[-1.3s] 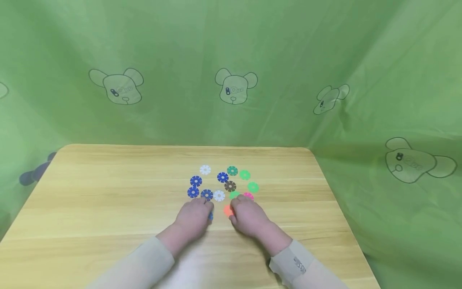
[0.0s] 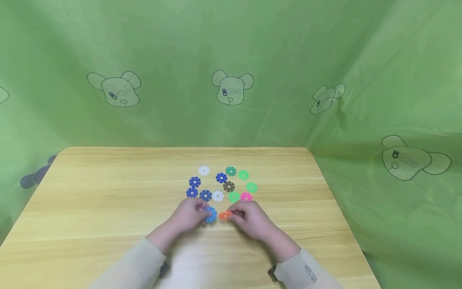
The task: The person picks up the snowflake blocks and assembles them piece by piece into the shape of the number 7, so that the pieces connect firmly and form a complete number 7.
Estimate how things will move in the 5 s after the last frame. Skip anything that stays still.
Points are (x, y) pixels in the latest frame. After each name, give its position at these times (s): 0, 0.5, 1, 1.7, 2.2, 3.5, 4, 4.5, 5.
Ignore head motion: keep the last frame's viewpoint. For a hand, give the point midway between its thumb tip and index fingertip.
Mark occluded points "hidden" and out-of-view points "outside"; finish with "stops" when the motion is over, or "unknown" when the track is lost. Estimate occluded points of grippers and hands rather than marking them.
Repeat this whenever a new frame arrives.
light blue snowflake block: (211, 214) (213, 214) (215, 214) (216, 214) (210, 212) (201, 211) (200, 210) stops
orange snowflake block: (225, 215) (225, 214) (226, 214) (224, 215) (224, 212) (215, 210) (213, 210) stops
bright green snowflake block: (234, 197) (234, 197) (234, 197) (234, 197) (234, 197) (234, 197) (234, 198) (234, 202) (231, 209)
left hand: (222, 212) (225, 211) (226, 211) (228, 212) (233, 210) (226, 208) (224, 208) stops
right hand: (239, 214) (239, 213) (239, 214) (239, 214) (237, 213) (244, 197) (245, 199) (244, 201) (243, 205)

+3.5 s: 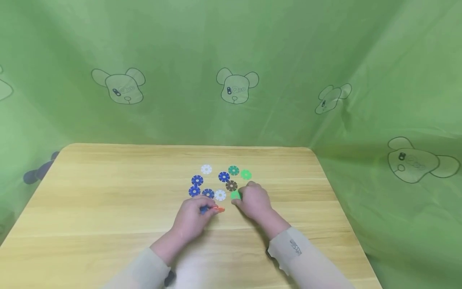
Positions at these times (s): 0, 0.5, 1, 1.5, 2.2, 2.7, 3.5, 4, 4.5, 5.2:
bright green snowflake block: (236, 196) (236, 198) (237, 201) (234, 209) (229, 212) stops
right hand: (247, 196) (247, 199) (247, 200) (246, 205) (241, 207) stops

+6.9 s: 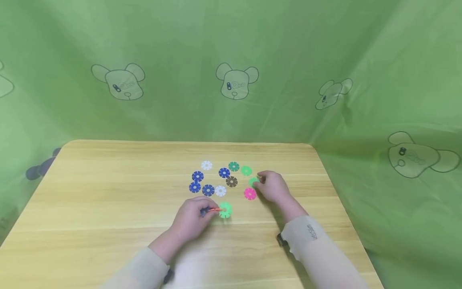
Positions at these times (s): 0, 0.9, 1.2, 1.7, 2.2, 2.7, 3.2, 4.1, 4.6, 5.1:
bright green snowflake block: (254, 182) (254, 182) (255, 182) (253, 187) (246, 191) (239, 199) (234, 203) (232, 203) stops
right hand: (267, 177) (265, 181) (266, 183) (266, 184) (260, 188) (253, 196) (250, 201) (248, 201) (248, 202) (247, 205)

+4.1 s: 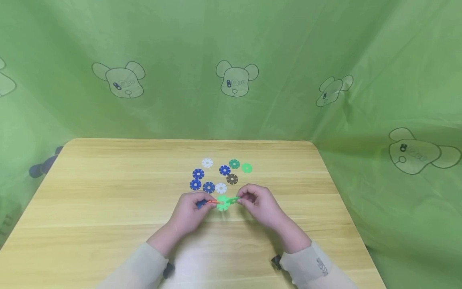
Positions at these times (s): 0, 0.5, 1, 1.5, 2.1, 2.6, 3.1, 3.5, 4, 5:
right hand: (249, 198) (249, 199) (247, 202) (246, 203) (245, 201) (244, 201) (262, 186) (262, 188) (260, 192) (260, 194)

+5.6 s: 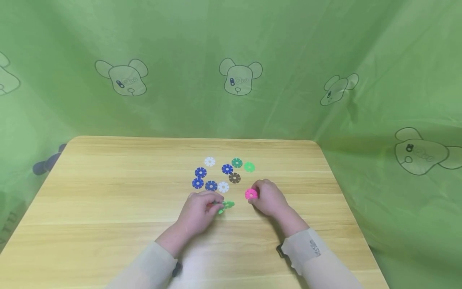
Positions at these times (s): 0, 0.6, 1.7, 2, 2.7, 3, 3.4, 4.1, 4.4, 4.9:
bright green snowflake block: (229, 205) (229, 205) (228, 206) (227, 206) (226, 206) (226, 207) (227, 208) (223, 207) (219, 205) (214, 204)
pink snowflake block: (251, 194) (252, 197) (241, 203) (241, 204) (239, 205) (238, 207) (237, 208) (234, 207) (230, 206) (225, 204)
right hand: (262, 194) (262, 197) (253, 201) (253, 201) (251, 201) (251, 201) (250, 202) (246, 202) (250, 196) (244, 185)

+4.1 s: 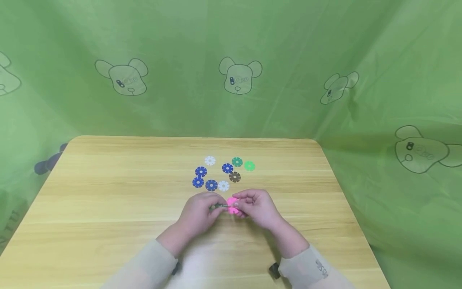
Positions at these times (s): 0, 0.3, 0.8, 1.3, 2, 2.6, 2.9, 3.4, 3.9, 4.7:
light blue snowflake block: hidden hidden hidden hidden (194, 221) (198, 227) (200, 226) (199, 229) (197, 230) (200, 233)
bright green snowflake block: (223, 206) (219, 204) (215, 203) (214, 204) (214, 197) (210, 196) (209, 196) (209, 197) (209, 198) (212, 200)
pink snowflake block: (234, 206) (230, 205) (225, 202) (224, 203) (219, 191) (214, 188) (211, 187) (211, 189) (211, 190) (214, 193)
white snowflake block: (224, 185) (224, 185) (224, 185) (224, 185) (225, 185) (225, 186) (226, 189) (229, 196) (229, 201) (227, 194)
left hand: (238, 206) (235, 205) (231, 203) (230, 204) (225, 198) (222, 191) (220, 192) (222, 189) (222, 193) (225, 195)
right hand: (246, 200) (250, 195) (245, 184) (238, 185) (236, 184) (235, 185) (237, 189) (240, 196) (241, 198) (240, 195)

